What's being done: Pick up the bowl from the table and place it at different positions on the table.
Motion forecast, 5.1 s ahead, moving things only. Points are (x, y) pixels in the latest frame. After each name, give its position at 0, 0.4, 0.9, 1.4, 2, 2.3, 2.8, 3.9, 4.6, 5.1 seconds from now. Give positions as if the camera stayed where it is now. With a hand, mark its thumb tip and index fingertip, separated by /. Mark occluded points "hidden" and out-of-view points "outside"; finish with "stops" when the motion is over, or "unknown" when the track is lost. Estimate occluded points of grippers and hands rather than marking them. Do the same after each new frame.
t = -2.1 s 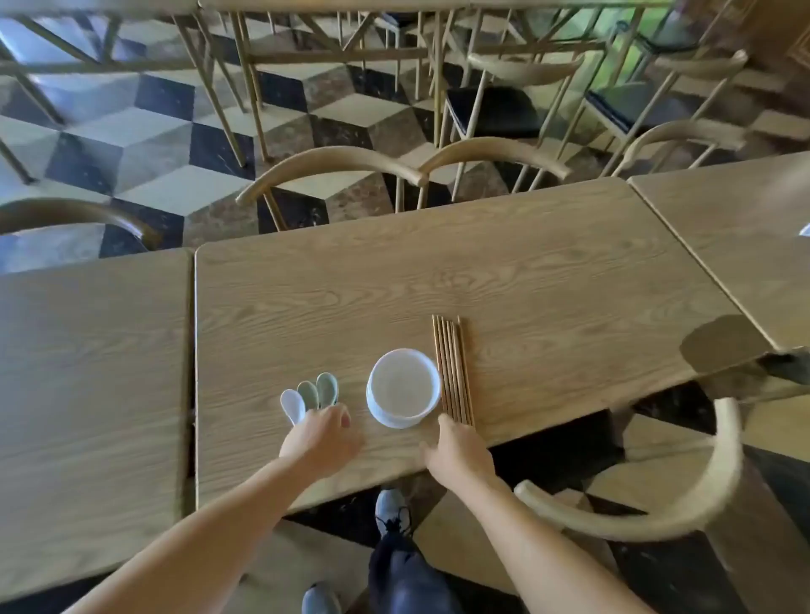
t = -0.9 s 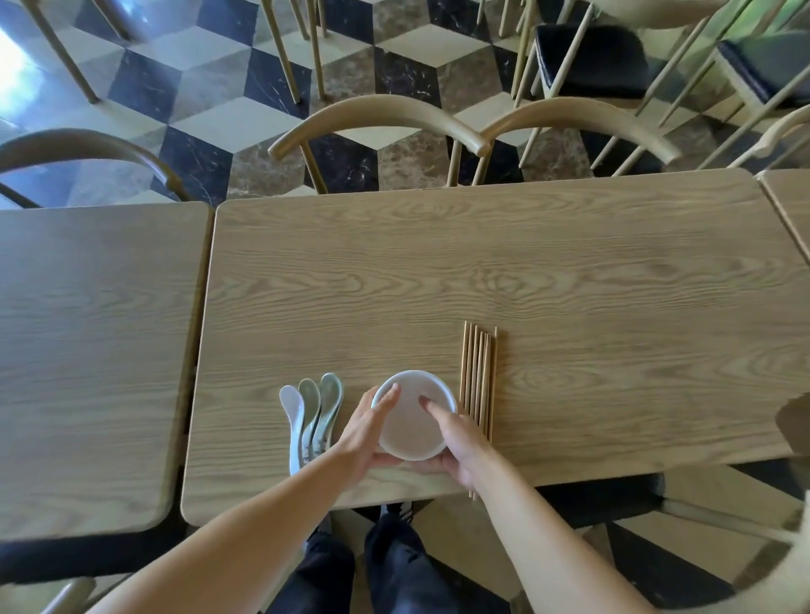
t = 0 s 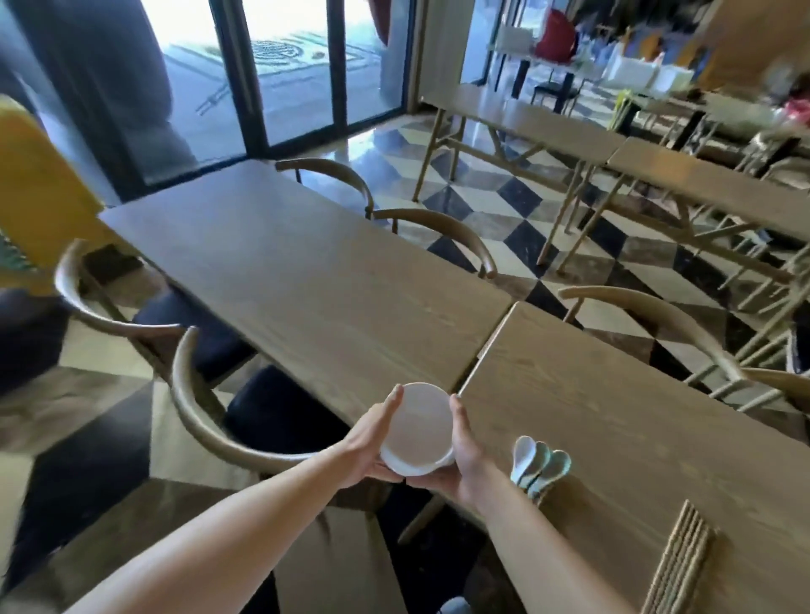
white bowl: (418, 428) (224, 428) (155, 375) (183, 273) (259, 252) (264, 235) (285, 231) (286, 230) (304, 264) (302, 314)
left hand: (403, 383)/(406, 408) (187, 381)/(218, 413) (117, 330)/(150, 369) (166, 237)/(177, 274) (259, 223)/(260, 251) (262, 210)/(266, 232) (285, 209)/(289, 231) (270, 281)/(263, 262) (268, 275)/(261, 257) (268, 275)/(261, 256)
right hand: (449, 395)/(421, 426) (254, 388)/(233, 419) (183, 340)/(166, 372) (209, 253)/(188, 277) (278, 233)/(264, 261) (276, 218)/(266, 236) (299, 217)/(291, 230) (301, 230)/(300, 233) (316, 273)/(311, 269) (312, 326)/(308, 321)

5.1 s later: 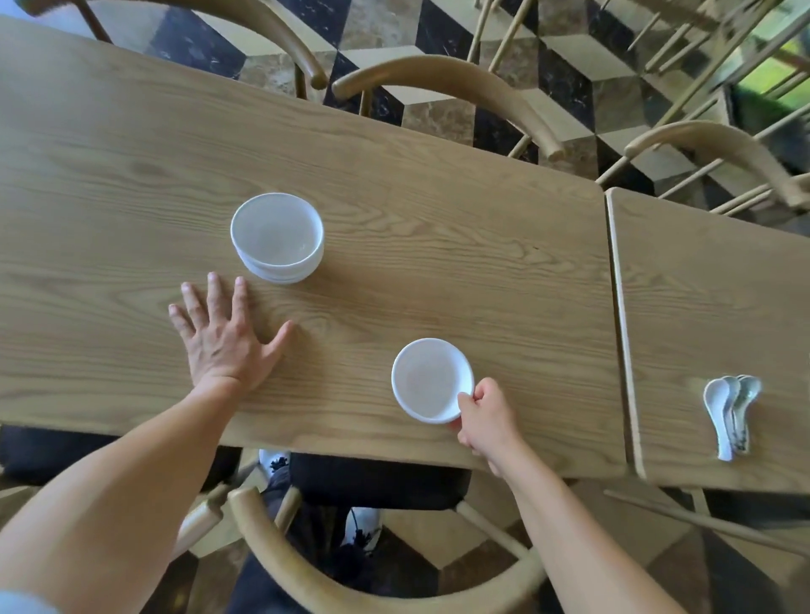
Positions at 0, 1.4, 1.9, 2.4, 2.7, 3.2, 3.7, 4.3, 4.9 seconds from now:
white bowl: (277, 233) (277, 233) (277, 233) (282, 235) (280, 232) (360, 191) (439, 246) (437, 231) (435, 189)
right hand: (472, 398)/(478, 403) (431, 398)/(439, 407) (435, 284)/(438, 307) (309, 234)/(327, 247) (313, 239)/(323, 240) (397, 215)/(404, 204) (459, 277)/(468, 266) (453, 257)/(460, 253) (440, 205)/(443, 214)

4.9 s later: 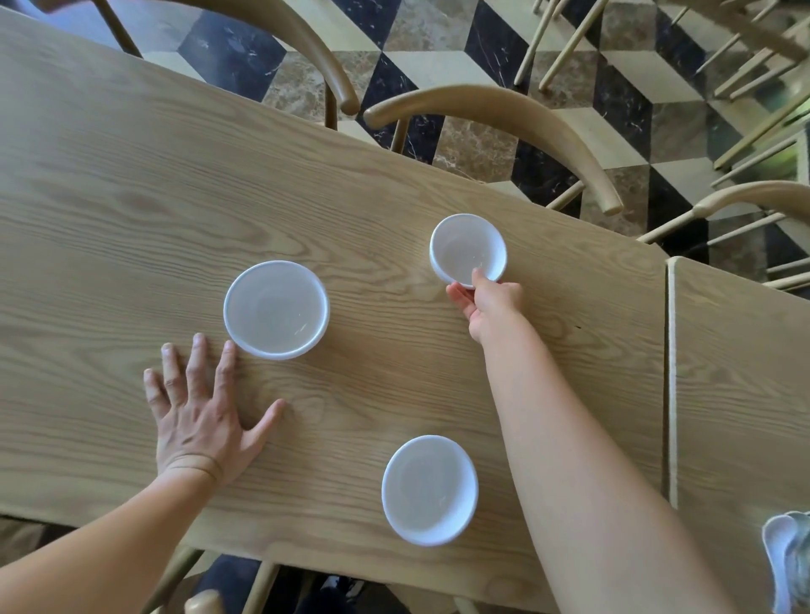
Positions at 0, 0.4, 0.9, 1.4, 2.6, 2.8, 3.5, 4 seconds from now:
white bowl: (467, 251) (464, 223) stops
right hand: (470, 274)/(473, 280) (468, 242)/(467, 251) (467, 241)/(458, 258) (477, 392)/(472, 406) (443, 493)/(456, 469) (495, 467)/(499, 471) (309, 318)/(335, 322) (302, 325)/(327, 314)

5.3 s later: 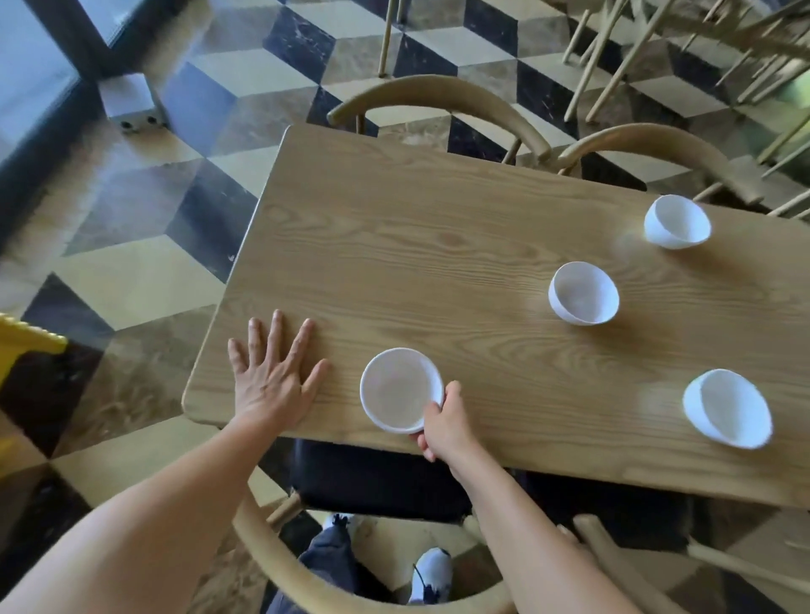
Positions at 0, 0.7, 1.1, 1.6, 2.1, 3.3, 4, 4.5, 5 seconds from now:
white bowl: (401, 390) (400, 363) (402, 357) (403, 357) (398, 357) stops
white bowl: (583, 294) (583, 294) (583, 294) (583, 294) (583, 294) (506, 245) (428, 165) stops
left hand: (324, 358)/(304, 317) (321, 358)/(300, 319) (322, 358)/(302, 319) (349, 309)/(321, 280) stops
right hand: (439, 406)/(433, 392) (432, 376)/(430, 378) (435, 371)/(432, 370) (438, 361)/(445, 350) (435, 365)/(432, 359) (519, 275)/(506, 273) (437, 190)/(434, 190) (427, 185)/(423, 186) (453, 225)/(449, 227)

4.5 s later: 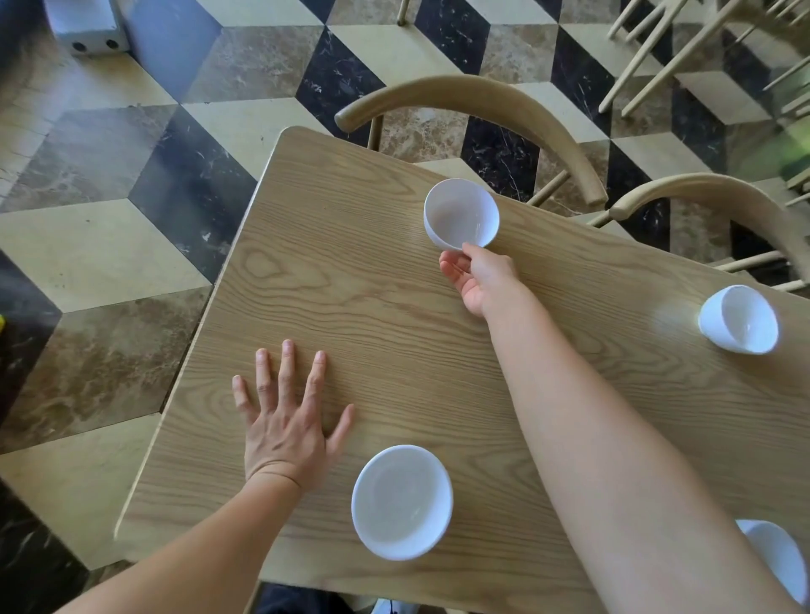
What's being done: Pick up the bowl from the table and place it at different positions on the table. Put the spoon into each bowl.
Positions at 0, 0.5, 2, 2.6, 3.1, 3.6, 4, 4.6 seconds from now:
left hand: (348, 407)/(315, 357) (347, 404)/(313, 356) outside outside outside outside outside outside
right hand: (461, 252)/(455, 253) (490, 319)/(485, 325) outside outside outside outside outside outside

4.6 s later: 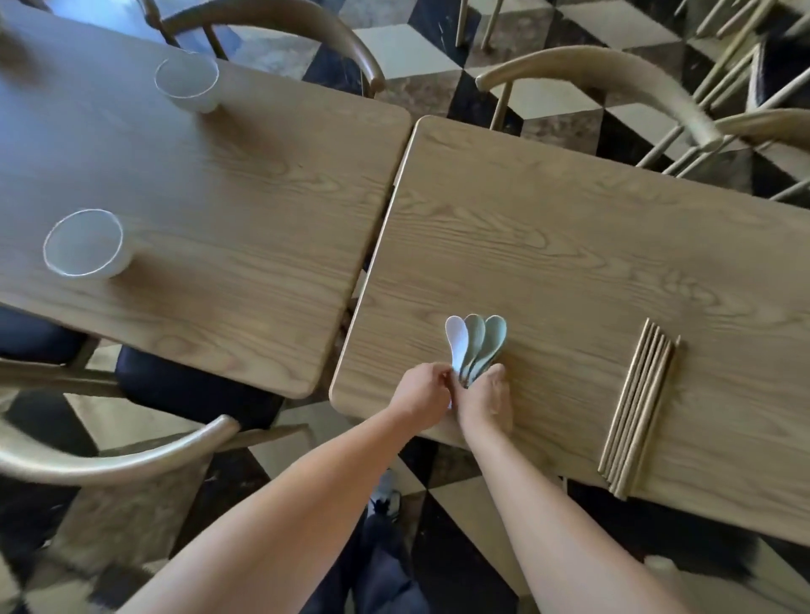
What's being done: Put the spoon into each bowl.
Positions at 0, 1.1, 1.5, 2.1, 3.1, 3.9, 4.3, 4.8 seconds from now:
white soup spoon: (457, 346) (251, 376) outside outside outside (29, 235) (44, 240) (50, 241)
bunch of green soup spoons: (482, 346) (264, 365) outside outside outside outside outside outside
left hand: (437, 389)/(456, 397) (269, 330)/(304, 356) outside outside outside outside outside outside/(0, 242)
right hand: (452, 368)/(482, 380) (246, 384)/(250, 419) outside outside outside (84, 250)/(81, 258) (96, 253)/(99, 261) (111, 260)/(110, 261)

